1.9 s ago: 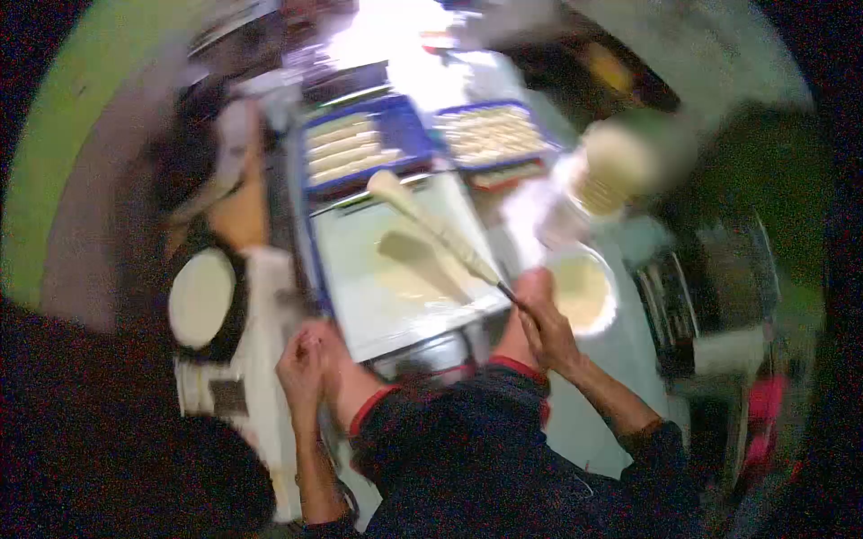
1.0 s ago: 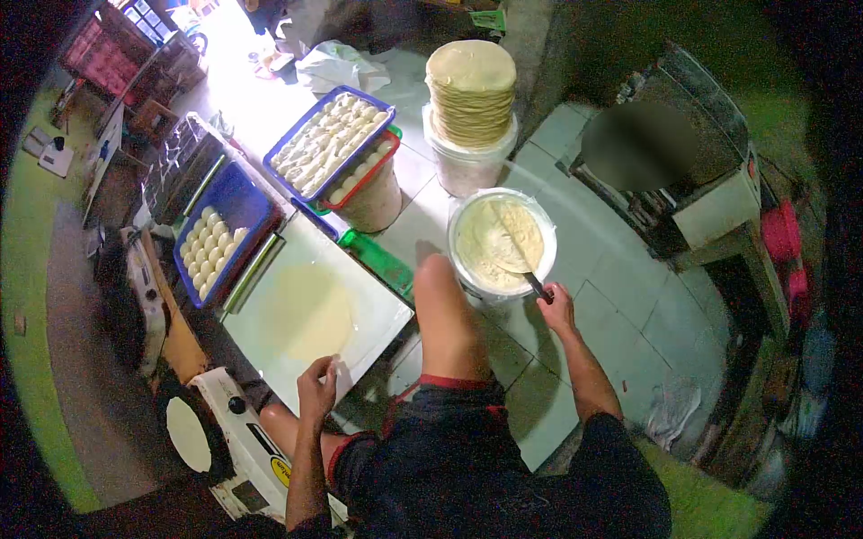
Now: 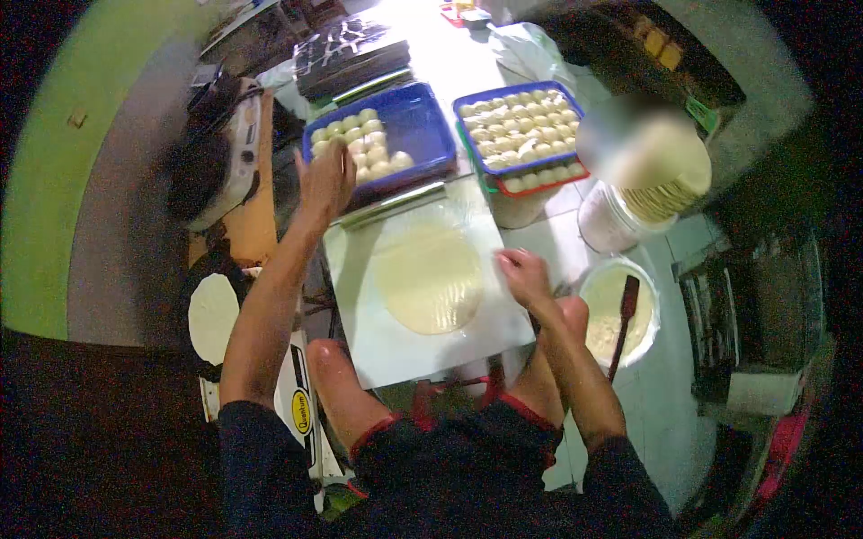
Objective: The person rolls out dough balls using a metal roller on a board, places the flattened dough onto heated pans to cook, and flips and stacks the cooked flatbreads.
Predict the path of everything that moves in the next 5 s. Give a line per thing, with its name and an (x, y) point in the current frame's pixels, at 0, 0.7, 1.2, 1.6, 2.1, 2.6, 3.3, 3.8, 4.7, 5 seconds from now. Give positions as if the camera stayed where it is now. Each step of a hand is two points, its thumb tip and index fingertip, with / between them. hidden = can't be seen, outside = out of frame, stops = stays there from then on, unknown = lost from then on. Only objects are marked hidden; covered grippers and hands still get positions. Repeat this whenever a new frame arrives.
clear plastic sheet: (411, 216) (377, 154) (377, 154) hidden hidden hidden hidden (386, 192) (391, 243) (416, 280)
round pale flatbread: (430, 278) (437, 295) (447, 312) (307, 428) (239, 466) (245, 464) (237, 470) stops
left hand: (348, 156)/(340, 146) (401, 257)/(403, 242) (407, 293)/(414, 303) (257, 443)/(273, 438) (258, 503)/(252, 496) (238, 485)/(224, 485) (218, 488)/(208, 482) (319, 226)/(320, 239) (317, 314)/(307, 320) (365, 271)/(333, 253)
right hand: (505, 259)/(503, 255) (429, 244)/(422, 222) (439, 280)/(409, 272) (257, 432)/(237, 410) (243, 454)/(238, 457) (237, 476)/(221, 461) (268, 387)/(270, 376) (428, 149)/(429, 150) (420, 142)/(425, 142) (381, 168)/(393, 152)

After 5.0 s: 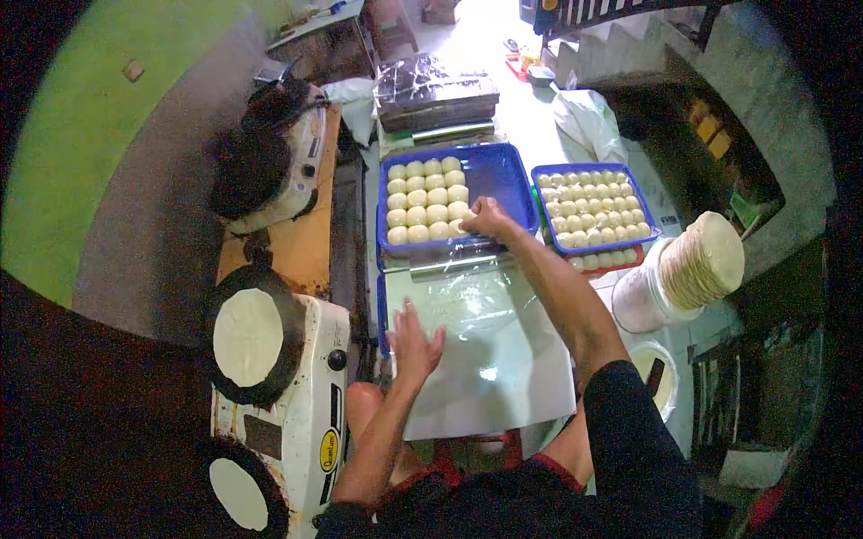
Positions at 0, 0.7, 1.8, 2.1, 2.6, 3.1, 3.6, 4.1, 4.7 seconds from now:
metal rolling pin: (461, 267) hidden (474, 348) (472, 327) (480, 342) (475, 343) (476, 335) (487, 346) (485, 325)
clear plastic sheet: (479, 344) (450, 299) (479, 347) stops
pale piece of dough: (469, 220) (471, 358) (482, 346) stops
left hand: (434, 329)/(404, 304) (456, 295)/(456, 288) (466, 429)/(470, 420) stops
right hand: (462, 225)/(474, 210) (433, 367)/(448, 318) (457, 371)/(444, 345) (452, 345)/(443, 320) (460, 350)/(464, 322) (459, 361)/(463, 338) (464, 331)/(464, 308) (462, 371)/(454, 357) (480, 340)/(470, 316)

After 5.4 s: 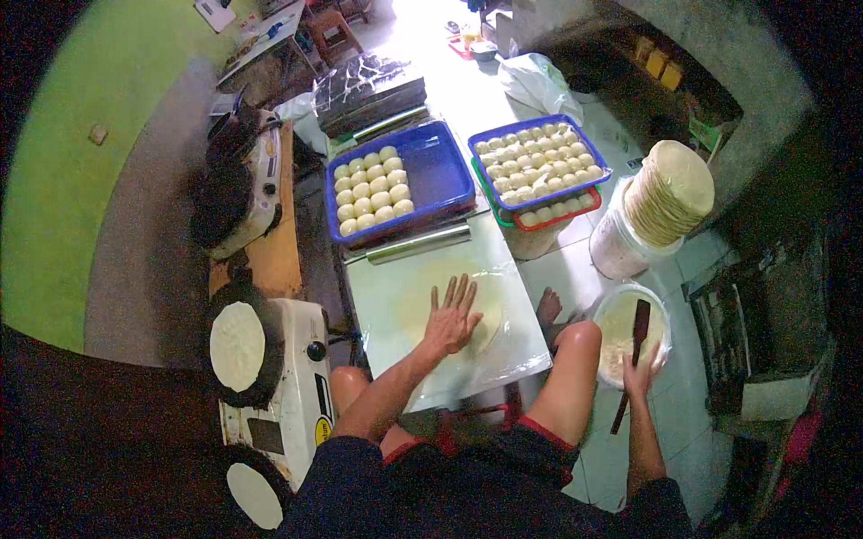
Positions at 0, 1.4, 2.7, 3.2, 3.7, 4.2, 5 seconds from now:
long dark wooden spatula: (631, 367) (232, 359) (319, 337) (660, 351) (634, 365) (636, 363) (632, 341)
clear plastic sheet: (448, 315) (448, 315) (448, 315) (448, 315) (448, 315) (456, 308) (423, 238)
round pale flatbread: (237, 346) (223, 359) (286, 314) (656, 326) (629, 335) stops
left hand: (479, 315)/(473, 283) (335, 430)/(318, 419) (369, 423)/(358, 409) (516, 391)/(516, 375) (495, 392)/(494, 379) (465, 379)/(464, 358) (364, 175)/(354, 160)
right hand: (625, 356)/(658, 339) (247, 358)/(236, 353) (353, 351)/(326, 334) (659, 393)/(666, 373) (627, 395)/(640, 385) (633, 404)/(635, 401) (482, 268)/(482, 267)

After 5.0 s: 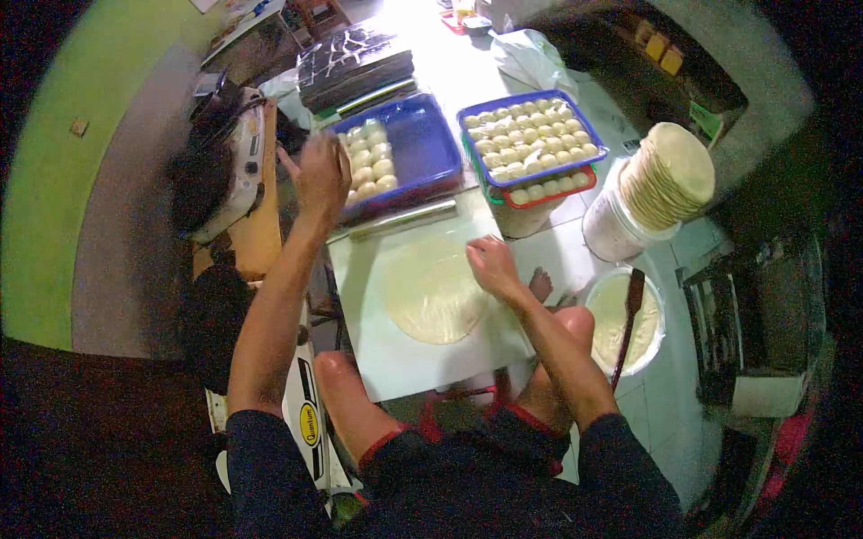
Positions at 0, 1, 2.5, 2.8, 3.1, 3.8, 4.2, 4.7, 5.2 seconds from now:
clear plastic sheet: (407, 216) (378, 159) hidden hidden hidden (374, 216) (399, 283) (421, 293) (355, 249)
pale piece of dough: (436, 290) (442, 297) (239, 324) (231, 326) (222, 330) stops
pale piece of dough: (372, 125) (372, 125) (372, 125) (372, 125) (372, 125) (372, 125) (367, 128) (383, 194) (407, 311)
left hand: (342, 149)/(331, 133) (403, 269)/(409, 281) (215, 329)/(203, 322) (221, 359)/(209, 352) (193, 363)/(194, 362) (322, 279)/(331, 290) (326, 324)/(312, 324) (358, 267)/(345, 261) (330, 236)/(325, 233)
right hand: (470, 248)/(470, 247) (449, 273)/(439, 262) (215, 327)/(207, 311) (246, 353)/(237, 331) (236, 364)/(240, 346) (435, 151)/(436, 153) (355, 135)/(375, 126) (384, 205)/(380, 186) (378, 319)/(382, 273)

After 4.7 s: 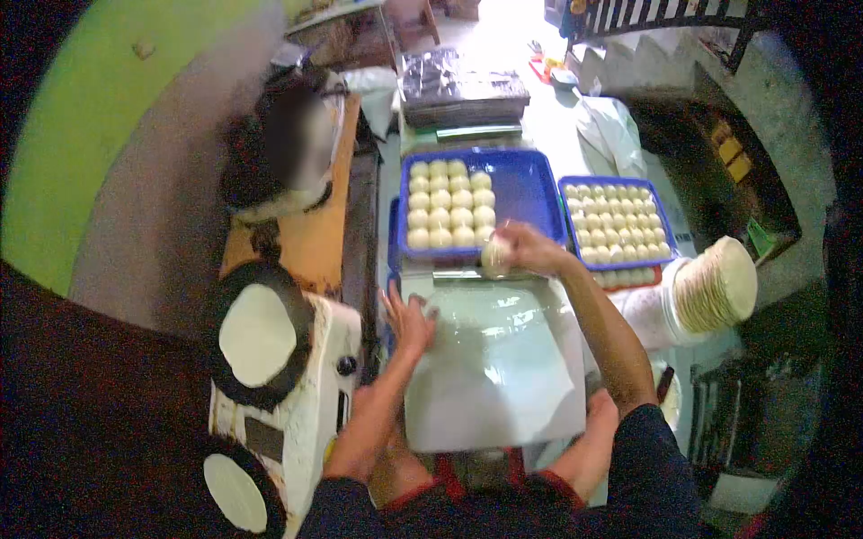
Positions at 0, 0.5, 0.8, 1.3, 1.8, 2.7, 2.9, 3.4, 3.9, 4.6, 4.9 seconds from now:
metal rolling pin: (479, 278) (479, 278) (479, 278) (479, 278) (478, 382) (488, 361) (485, 354) (489, 343) (493, 354) (490, 326) (477, 287)
clear plastic sheet: (492, 357) (480, 318) (520, 350) (500, 364) (493, 360) stops
pale piece of dough: (496, 255) (485, 374) (492, 370) (497, 364) stops
left hand: (432, 312)/(418, 302) (457, 299)/(450, 293) (469, 349)/(459, 342) (475, 432)/(476, 427) (472, 444)/(474, 437) (469, 443)/(472, 437) (470, 442)/(473, 435) (470, 448)/(472, 436) (467, 447)/(474, 438) (469, 445)/(473, 443) (502, 401)/(508, 373)
right hand: (492, 265)/(489, 241) (448, 376)/(464, 331) (470, 401)/(479, 362) (558, 293)/(551, 271) (479, 398)/(464, 378) (472, 378)/(468, 354) (470, 378)/(469, 357) (478, 345)/(483, 314) (470, 393)/(462, 381) (496, 348)/(483, 329) (495, 302)/(506, 269)

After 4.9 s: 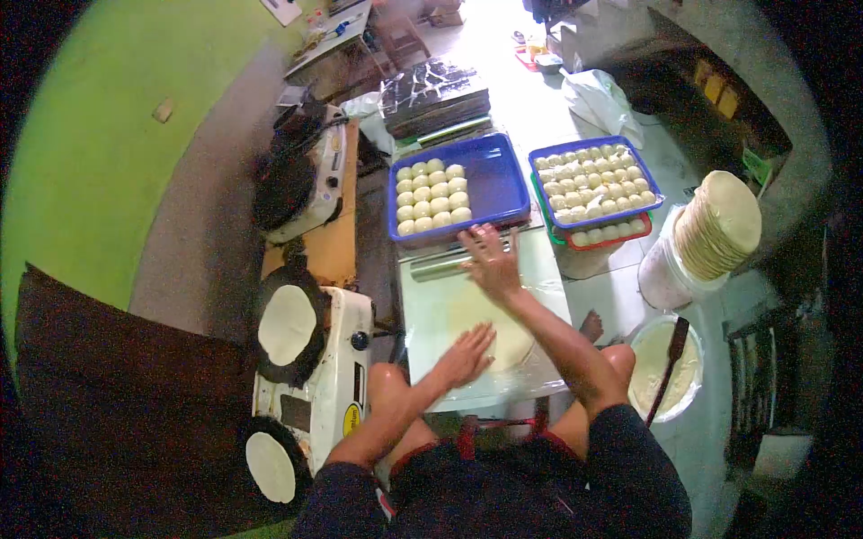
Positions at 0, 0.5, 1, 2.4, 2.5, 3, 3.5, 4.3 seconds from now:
long dark wooden spatula: (666, 373) (662, 384) (673, 383) (272, 480) (286, 474) (280, 466) (424, 387) (665, 400)
round pale flatbread: (270, 466) (270, 466) (270, 466) (270, 466) (270, 466) (268, 477) (377, 352) (665, 368)
left hand: (491, 358)/(493, 331) (513, 325)/(511, 294) (407, 398)/(391, 372) (353, 473)/(350, 460) (332, 477)/(329, 465) (274, 483)/(276, 482) (361, 424)/(359, 413) (526, 398)/(528, 391)
right hand: (463, 265)/(463, 234) (647, 418)/(677, 412) (649, 425)/(664, 414) (288, 467)/(276, 470) (307, 458)/(289, 460) (295, 462)/(285, 459) (485, 420)/(476, 403) (651, 438)/(656, 431)

